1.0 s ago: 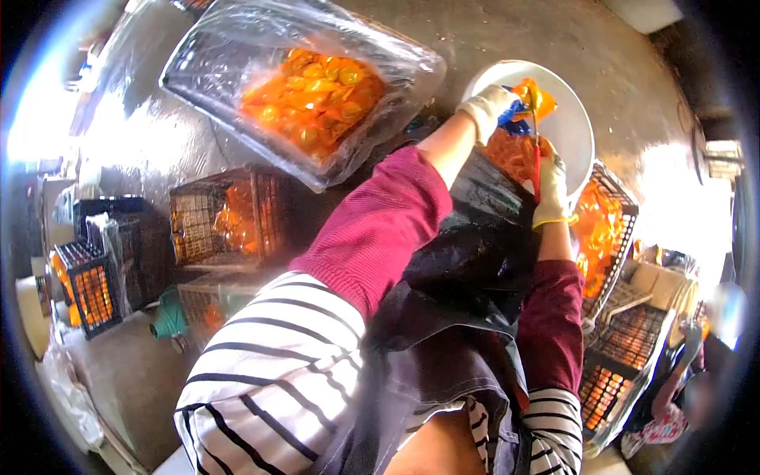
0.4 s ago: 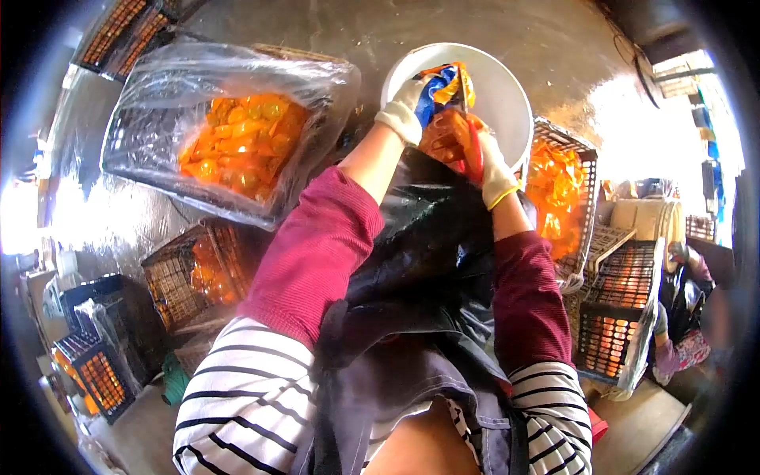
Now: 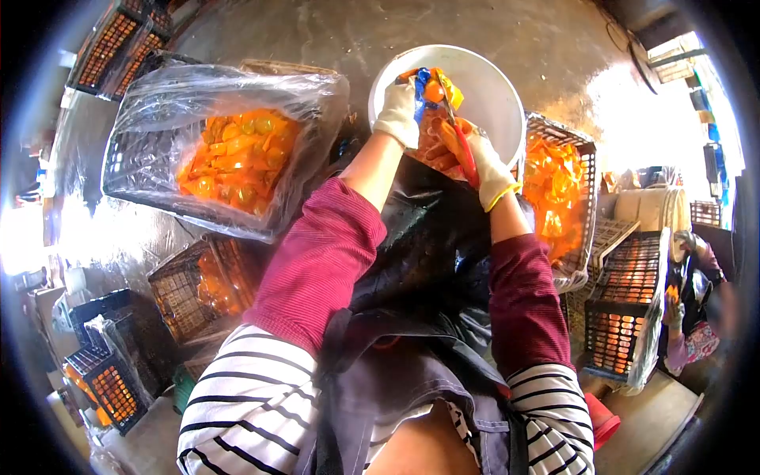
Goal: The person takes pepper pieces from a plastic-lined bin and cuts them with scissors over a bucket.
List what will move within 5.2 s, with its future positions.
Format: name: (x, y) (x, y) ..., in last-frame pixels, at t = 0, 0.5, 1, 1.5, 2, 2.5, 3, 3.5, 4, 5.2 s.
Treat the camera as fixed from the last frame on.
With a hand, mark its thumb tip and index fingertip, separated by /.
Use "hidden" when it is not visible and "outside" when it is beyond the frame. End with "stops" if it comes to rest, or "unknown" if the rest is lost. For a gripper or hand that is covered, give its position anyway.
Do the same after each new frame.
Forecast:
red-handled scissors: (458, 133) (488, 140) (499, 143) (491, 145) (494, 135) (444, 139) (455, 134) (456, 134) (457, 135) (501, 143)
orange pepper piece: (438, 90) (468, 77) hidden hidden hidden hidden hidden hidden hidden hidden
orange pepper piece: hidden hidden hidden (264, 150) (357, 61) (402, 73) (430, 77) (434, 74) (439, 83) (506, 74)
left hand: (421, 73)/(429, 77) (332, 90)/(334, 83) (290, 161)/(274, 135) (261, 140)/(259, 137) (363, 68)/(350, 60) (382, 52)/(401, 51) (416, 80)/(418, 68) (412, 86)/(410, 69) (415, 87)/(414, 82) (273, 105)/(271, 99)
right hand: (442, 125)/(437, 127) (495, 126)/(486, 114) (529, 120)/(489, 101) (499, 114)/(474, 107) (487, 118)/(472, 113) (427, 136)/(422, 131) (440, 132)/(443, 128) (443, 130)/(447, 122) (447, 132)/(451, 126) (504, 116)/(491, 110)

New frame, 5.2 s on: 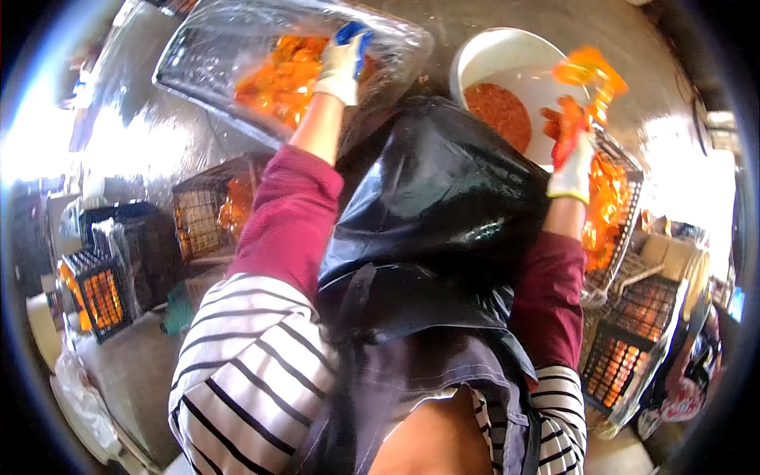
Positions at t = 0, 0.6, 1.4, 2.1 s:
red-handled scissors: (572, 133) (567, 124) (555, 116) (517, 114)
orange pepper piece: hidden hidden (324, 59) (516, 46)
left hand: (361, 36)/(359, 32) (346, 97)/(331, 93) (309, 49)/(315, 38) (507, 25)/(507, 9)
right hand: (581, 108)/(569, 101) (587, 99)/(557, 83) (555, 104)/(537, 96) (501, 109)/(497, 99)

